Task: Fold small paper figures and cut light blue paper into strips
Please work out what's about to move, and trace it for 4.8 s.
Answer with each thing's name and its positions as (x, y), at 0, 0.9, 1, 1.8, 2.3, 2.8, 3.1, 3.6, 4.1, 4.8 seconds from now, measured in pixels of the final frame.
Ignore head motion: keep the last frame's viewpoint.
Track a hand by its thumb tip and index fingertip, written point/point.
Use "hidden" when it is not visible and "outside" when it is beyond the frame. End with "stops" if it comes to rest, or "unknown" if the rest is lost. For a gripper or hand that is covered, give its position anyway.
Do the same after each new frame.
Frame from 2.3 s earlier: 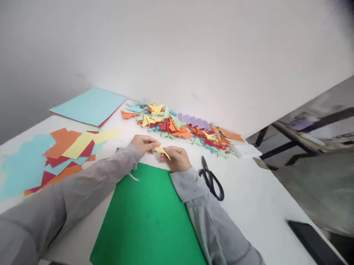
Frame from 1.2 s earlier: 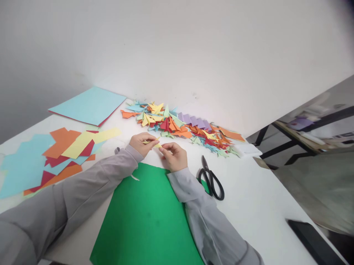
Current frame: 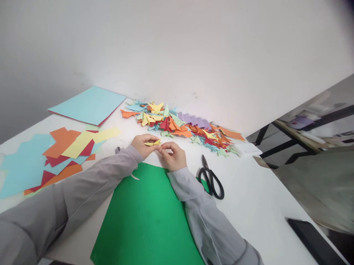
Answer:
small yellow folded paper figure: (155, 144) (158, 146) (157, 145) (156, 146) (160, 143) (161, 145) stops
right hand: (158, 147)/(160, 149) (166, 142)/(163, 148) (162, 145)/(160, 148) (160, 147)/(161, 150) (160, 148)/(162, 152) (160, 148)/(164, 152) (162, 148)/(164, 151) (161, 146)/(163, 151) (163, 145)/(166, 150) (166, 144)/(166, 149)

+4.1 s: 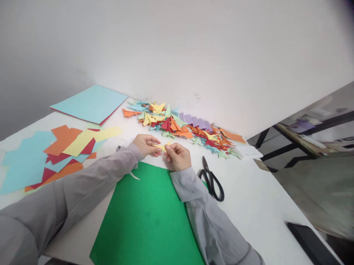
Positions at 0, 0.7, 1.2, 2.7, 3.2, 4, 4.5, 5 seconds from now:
left hand: (165, 151)/(161, 144) (163, 143)/(162, 143) (162, 138)/(161, 138) (166, 151)/(163, 149) (169, 147)/(161, 151) (167, 152)/(162, 150) (166, 147)/(162, 145) (164, 148)/(163, 147)

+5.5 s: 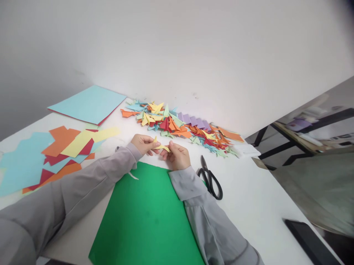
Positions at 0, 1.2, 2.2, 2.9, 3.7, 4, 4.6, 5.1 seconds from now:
small yellow folded paper figure: (161, 146) (154, 151) (156, 143) (156, 142) (160, 144) stops
left hand: (163, 144)/(159, 146) (162, 136)/(159, 145) (161, 146)/(161, 138) (162, 147)/(158, 132) (161, 148)/(157, 143) (162, 148)/(160, 144) stops
right hand: (169, 142)/(164, 149) (159, 150)/(162, 155) (165, 146)/(164, 144) (166, 148)/(162, 141) (159, 150)/(162, 145) (161, 148)/(163, 145) stops

